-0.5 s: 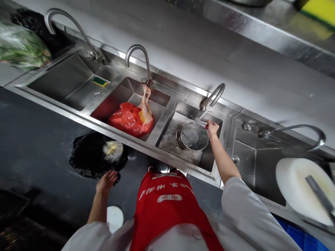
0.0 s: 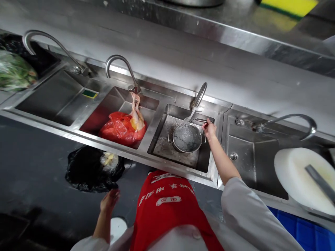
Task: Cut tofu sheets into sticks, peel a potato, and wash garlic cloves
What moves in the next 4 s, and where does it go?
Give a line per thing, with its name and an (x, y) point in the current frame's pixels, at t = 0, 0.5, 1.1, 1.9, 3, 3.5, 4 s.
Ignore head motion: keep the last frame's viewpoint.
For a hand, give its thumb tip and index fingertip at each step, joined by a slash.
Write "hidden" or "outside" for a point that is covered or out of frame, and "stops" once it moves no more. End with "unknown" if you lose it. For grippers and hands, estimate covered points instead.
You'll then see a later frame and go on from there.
metal vegetable peeler: (202, 121) (208, 125) (191, 136) (196, 137) (233, 168) (225, 159) (227, 168)
two-handled steel pot: (187, 138) (187, 138) (187, 138) (187, 138) hidden (188, 136) (187, 131)
right hand: (207, 117)/(209, 123) (212, 121)/(214, 130) (204, 131)/(205, 138) (206, 130)/(206, 138) (242, 165)/(238, 173) (234, 155)/(229, 161) (236, 165)/(231, 171)

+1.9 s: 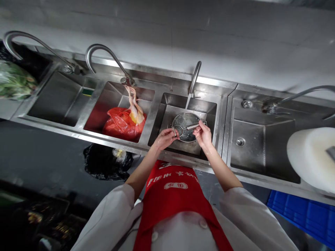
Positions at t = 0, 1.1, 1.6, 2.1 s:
metal vegetable peeler: (187, 128) (234, 157) (225, 147) (227, 157)
two-handled steel pot: (186, 128) hidden (187, 126) (186, 120)
right hand: (199, 120)/(200, 129) (243, 154)/(239, 161) (234, 143)/(229, 150) (237, 153)/(232, 159)

